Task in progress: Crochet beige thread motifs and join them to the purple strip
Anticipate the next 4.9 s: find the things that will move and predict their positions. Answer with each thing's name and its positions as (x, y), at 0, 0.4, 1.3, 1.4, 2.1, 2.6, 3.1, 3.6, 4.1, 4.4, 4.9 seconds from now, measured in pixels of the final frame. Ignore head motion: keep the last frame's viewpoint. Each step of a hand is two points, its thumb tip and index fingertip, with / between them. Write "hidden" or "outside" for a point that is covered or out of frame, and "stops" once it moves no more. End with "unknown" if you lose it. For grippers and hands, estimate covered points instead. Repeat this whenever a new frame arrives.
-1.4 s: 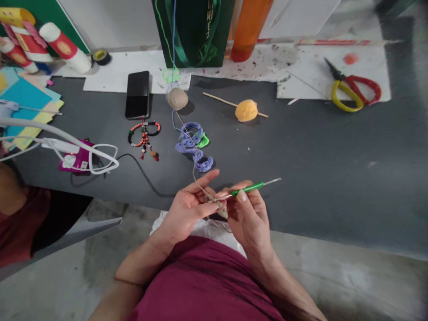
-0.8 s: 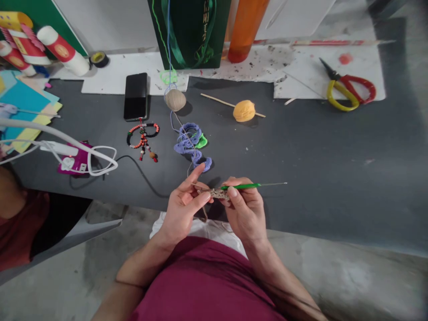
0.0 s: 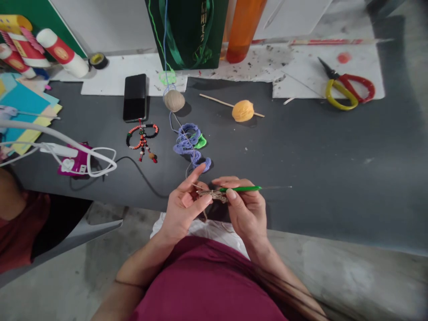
green crochet hook: (242, 189) (255, 186) (242, 200) (245, 199) (246, 199) (240, 199) (271, 198) (266, 201) (265, 203) (265, 214) (249, 238)
left hand: (214, 196)/(206, 166) (209, 191)/(204, 166) (212, 196)/(206, 164) (212, 196)/(204, 163) (213, 195)/(174, 154) (209, 191)/(176, 153) (210, 191)/(183, 155) stops
right hand: (226, 191)/(223, 190) (241, 185)/(236, 185) (218, 190)/(220, 190) (218, 189)/(222, 189) (220, 189)/(224, 188) (220, 190)/(224, 187) (249, 196)/(248, 195) (241, 198)/(241, 198) (239, 199)/(235, 198) (232, 205)/(228, 203) (222, 214)/(217, 209)

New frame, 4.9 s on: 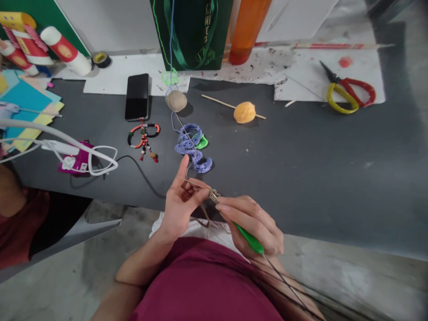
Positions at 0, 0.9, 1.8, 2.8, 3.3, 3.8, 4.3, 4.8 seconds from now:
green crochet hook: (250, 239) (242, 195) (214, 178) (192, 174) (183, 172) (177, 173) (184, 167) (183, 173)
beige crochet motif: (214, 196) (221, 201) (195, 158) (194, 158) (188, 160) (186, 159) (188, 154) (192, 160)
purple crochet strip: (192, 147) (192, 147) (196, 126) (211, 129) (211, 137) (210, 138) (209, 134) (211, 134)
left hand: (211, 189)/(185, 154) (218, 195)/(175, 154) (212, 145)/(222, 128) (214, 148)/(206, 153) (209, 150)/(204, 154) (211, 146)/(213, 148) (211, 138)/(203, 145) (215, 146)/(208, 150)
right hand: (223, 215)/(219, 209) (222, 194)/(220, 194) (206, 152)/(205, 151) (212, 125)/(216, 145) (212, 137)/(214, 155) (209, 142)/(215, 151) (211, 142)/(214, 151) (209, 138)/(214, 148)

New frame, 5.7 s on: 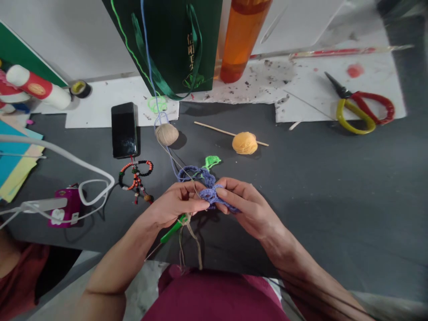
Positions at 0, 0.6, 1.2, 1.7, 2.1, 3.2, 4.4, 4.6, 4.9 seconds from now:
beige crochet motif: (186, 218) (184, 213) (181, 207) (179, 205) (180, 206) (184, 212) (186, 214) (186, 218) (187, 218)
left hand: (214, 207)/(206, 200) (214, 199)/(208, 193) (208, 187)/(203, 194) (211, 186)/(201, 197) (209, 186)/(200, 197) (209, 189)/(206, 197) (212, 188)/(204, 194) (216, 195)/(205, 192) (219, 196)/(205, 193)

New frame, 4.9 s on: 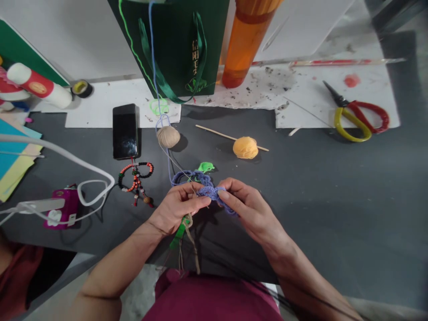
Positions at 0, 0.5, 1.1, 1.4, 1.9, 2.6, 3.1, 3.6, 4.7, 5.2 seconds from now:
beige crochet motif: (187, 221) (187, 220) (187, 217) (185, 215) (184, 215) (186, 219) (181, 213) (185, 220) (189, 224) (191, 228)
left hand: (220, 200)/(206, 196) (220, 200)/(206, 196) (218, 194)/(206, 195) (212, 190)/(205, 192) (213, 190)/(201, 196) (216, 197)/(211, 190) (209, 189)/(204, 197) (214, 197)/(209, 194) (224, 203)/(207, 202) (225, 205)/(204, 207)
right hand: (217, 190)/(215, 199) (220, 187)/(217, 198) (221, 184)/(218, 196) (218, 191)/(215, 189) (221, 188)/(225, 192) (216, 189)/(218, 192) (216, 193)/(216, 197) (214, 193)/(218, 199) (220, 185)/(219, 197) (217, 188)/(217, 196)

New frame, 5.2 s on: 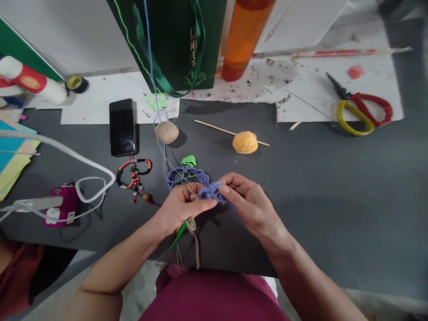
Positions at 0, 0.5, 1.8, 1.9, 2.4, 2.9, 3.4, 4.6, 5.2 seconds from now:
beige crochet motif: (191, 224) (189, 223) (189, 223) (188, 222) (186, 220) (186, 215) (186, 218) stops
left hand: (225, 201)/(204, 203) (222, 198)/(208, 197) (221, 199)/(206, 199) (218, 195)/(206, 199) (216, 191)/(208, 185) (215, 184)/(202, 188) (217, 188)/(204, 189) (216, 190)/(199, 186) (222, 195)/(207, 192)

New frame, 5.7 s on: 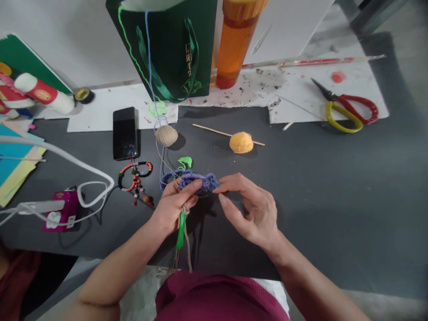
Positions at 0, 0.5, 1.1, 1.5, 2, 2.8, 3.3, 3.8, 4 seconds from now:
green crochet hook: (181, 230) (184, 232) (185, 231) (187, 231) stops
beige crochet motif: (185, 210) (191, 218) (187, 210) (191, 214) stops
left hand: (209, 180)/(193, 192) (221, 188)/(206, 192) (208, 178)/(190, 192) (214, 180)/(195, 195) (210, 176)/(192, 195) (210, 176)/(192, 194) (212, 177)/(195, 192) stops
right hand: (217, 191)/(214, 197) (209, 187)/(213, 188) (216, 187)/(214, 180) (210, 189)/(213, 188) (216, 187)/(222, 184) (212, 190)/(211, 182) stops

